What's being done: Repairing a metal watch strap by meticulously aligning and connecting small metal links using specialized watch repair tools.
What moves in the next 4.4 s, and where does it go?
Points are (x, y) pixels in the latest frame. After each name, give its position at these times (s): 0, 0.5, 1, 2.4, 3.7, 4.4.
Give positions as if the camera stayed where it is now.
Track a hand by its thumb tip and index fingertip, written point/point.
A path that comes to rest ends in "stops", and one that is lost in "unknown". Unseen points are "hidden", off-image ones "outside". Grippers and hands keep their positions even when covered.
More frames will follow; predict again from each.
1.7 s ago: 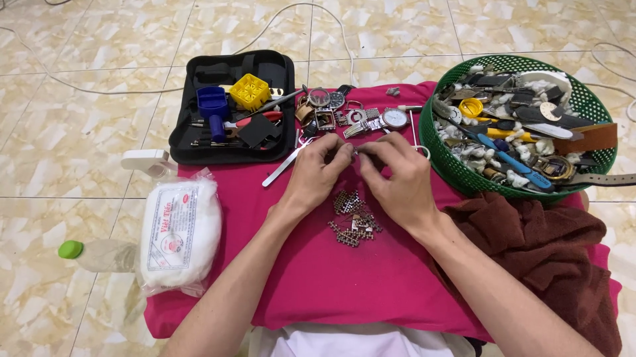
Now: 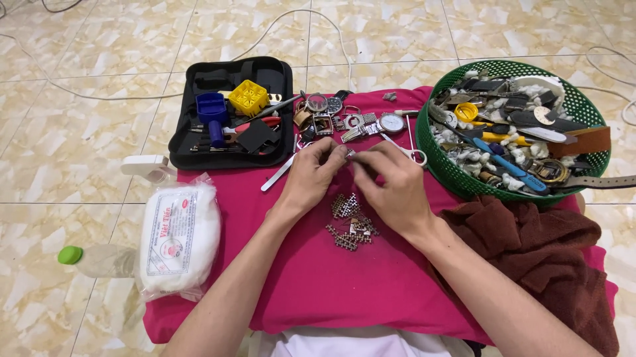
left hand: (344, 151)/(344, 165) (344, 149)/(345, 165) (347, 150)/(347, 164) (339, 139)/(346, 156) (344, 146)/(344, 124) (330, 141)/(329, 115)
right hand: (357, 161)/(352, 158) (364, 158)/(358, 154) (362, 156)/(358, 148) (368, 152)/(366, 167) (377, 166)/(372, 157) (353, 174)/(345, 163)

